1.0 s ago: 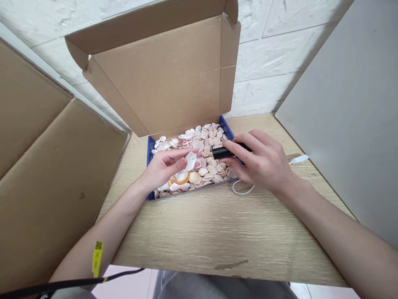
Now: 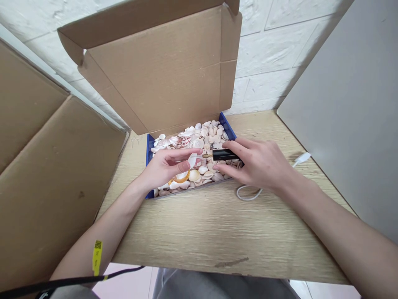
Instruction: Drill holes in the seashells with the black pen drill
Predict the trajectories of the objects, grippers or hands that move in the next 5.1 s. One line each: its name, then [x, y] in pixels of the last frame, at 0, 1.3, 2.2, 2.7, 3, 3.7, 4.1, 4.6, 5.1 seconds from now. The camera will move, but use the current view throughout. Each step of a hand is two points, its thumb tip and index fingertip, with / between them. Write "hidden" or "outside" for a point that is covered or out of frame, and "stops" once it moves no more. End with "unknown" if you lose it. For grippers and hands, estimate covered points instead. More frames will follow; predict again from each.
black pen drill with white cord: [229, 154] [228, 150] [228, 154] [224, 155] [223, 156] [219, 162] [219, 162] [218, 160] [217, 158]
left hand: [195, 164]/[201, 150] [198, 171]/[203, 156] [192, 165]/[198, 148] [194, 167]/[200, 150] [193, 167]/[199, 153] [199, 175]/[202, 154] [197, 173]/[202, 147] [198, 168]/[203, 151] [195, 167]/[199, 149]
right hand: [217, 164]/[225, 150] [221, 160]/[224, 143] [220, 161]/[224, 148] [219, 164]/[222, 149] [219, 164]/[219, 151] [210, 170]/[215, 159] [210, 170]/[216, 158] [212, 169]/[215, 154] [211, 166]/[211, 147]

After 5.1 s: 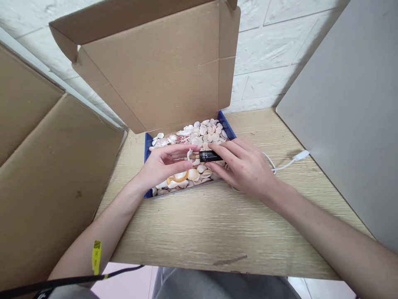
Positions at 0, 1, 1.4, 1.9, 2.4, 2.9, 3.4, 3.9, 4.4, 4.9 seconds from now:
black pen drill with white cord: [215, 156] [222, 154] [223, 153] [224, 153] [226, 148] [225, 153] stops
white seashell: [190, 155] [186, 150] [186, 152] [186, 154] [189, 160] [188, 157] [192, 164] [192, 159] stops
left hand: [193, 165]/[197, 147] [188, 156]/[194, 142] [182, 152]/[194, 143] [183, 151]/[195, 144] [190, 161]/[198, 152] [188, 159]/[195, 147] [194, 167]/[201, 156] [193, 163]/[199, 152] [195, 163]/[201, 153] [193, 161]/[199, 151]
right hand: [209, 165]/[209, 146] [213, 162]/[219, 150] [215, 161]/[220, 149] [215, 161]/[221, 148] [225, 152]/[222, 142] [216, 160]/[217, 143] [229, 152]/[219, 148] [218, 160]/[220, 143] [224, 155]/[219, 149] [218, 160]/[220, 144]

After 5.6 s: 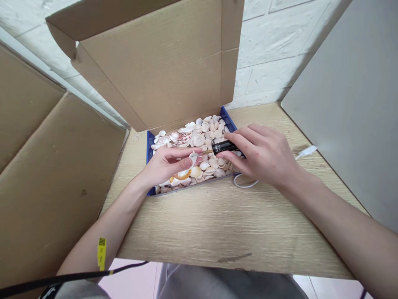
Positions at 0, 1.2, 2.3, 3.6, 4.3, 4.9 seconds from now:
black pen drill with white cord: [228, 146] [227, 149] [227, 147] [220, 158] [219, 154] [221, 157]
white seashell: [193, 158] [190, 152] [192, 157] [193, 158] [192, 153] [191, 150]
left hand: [197, 161]/[203, 151] [194, 156]/[199, 143] [196, 161]/[200, 149] [200, 168]/[204, 150] [199, 161]/[201, 145] [197, 156]/[199, 141]
right hand: [219, 156]/[227, 141] [218, 158]/[222, 146] [223, 157]/[223, 142] [210, 166]/[217, 154] [212, 161]/[215, 146] [214, 161]/[223, 155]

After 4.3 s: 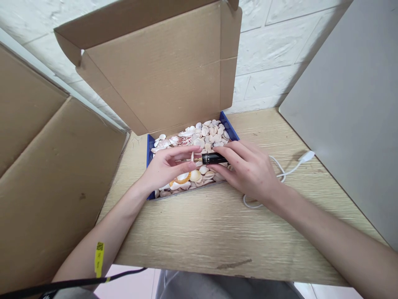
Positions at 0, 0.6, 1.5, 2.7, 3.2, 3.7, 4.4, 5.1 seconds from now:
black pen drill with white cord: [218, 159] [221, 161] [222, 154] [224, 149] stops
left hand: [199, 166]/[201, 149] [197, 161]/[200, 146] [186, 147]/[196, 141] [189, 153]/[201, 149] [189, 155]/[201, 150] [189, 154]/[200, 150] [195, 159]/[200, 145] [193, 161]/[201, 150]
right hand: [212, 166]/[215, 151] [213, 165]/[223, 159] [215, 160]/[218, 148] [224, 153]/[218, 141] [224, 154]/[218, 142] [224, 154]/[218, 141] [220, 155]/[223, 145] [231, 150]/[222, 143]

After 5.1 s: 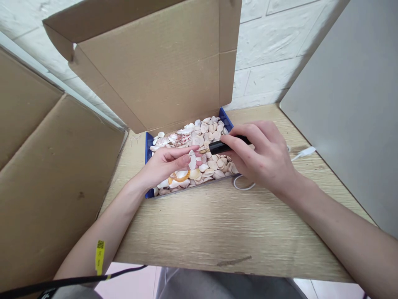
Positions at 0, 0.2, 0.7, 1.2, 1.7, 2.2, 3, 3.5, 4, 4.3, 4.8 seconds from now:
black pen drill with white cord: [225, 145] [225, 145] [224, 147] [223, 147] [221, 148] [220, 150] [217, 155] stops
left hand: [192, 158]/[200, 147] [191, 156]/[196, 142] [192, 155]/[200, 150] [192, 154]/[194, 138] [193, 155]/[197, 144] [194, 156]/[198, 143] [197, 160]/[200, 145] [196, 157]/[199, 143] [196, 162]/[199, 143] [196, 162]/[201, 143] [195, 158]/[199, 146]
right hand: [230, 147]/[221, 140] [223, 150]/[221, 139] [228, 151]/[219, 142] [218, 153]/[221, 142] [223, 152]/[219, 142] [218, 156]/[219, 146] [211, 165]/[212, 148] [214, 162]/[209, 149] [208, 172]/[209, 147] [212, 165]/[211, 151] [217, 159]/[212, 147]

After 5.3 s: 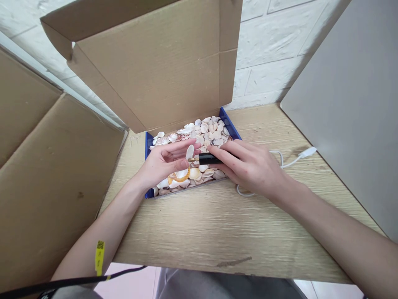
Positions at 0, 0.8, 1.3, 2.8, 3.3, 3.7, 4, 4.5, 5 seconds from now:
black pen drill with white cord: [215, 159] [223, 149] [223, 150] [225, 149] [225, 153] [223, 150] [224, 149] [222, 154] [223, 149]
white seashell: [190, 153] [182, 143] [184, 146] [190, 153] [189, 153] [188, 152] [189, 156] [186, 150] [188, 153]
left hand: [192, 164]/[196, 140] [186, 150]/[189, 131] [183, 152]/[192, 136] [191, 158]/[197, 144] [191, 159]/[196, 145] [190, 157]/[195, 143] [192, 163]/[197, 147] [188, 154]/[192, 139] [191, 159]/[194, 144]
right hand: [216, 163]/[210, 149] [222, 154]/[219, 139] [222, 154]/[218, 140] [228, 151]/[218, 144] [220, 157]/[223, 150] [228, 150]/[222, 147] [221, 155]/[222, 144] [220, 160]/[221, 148] [221, 155]/[221, 143]

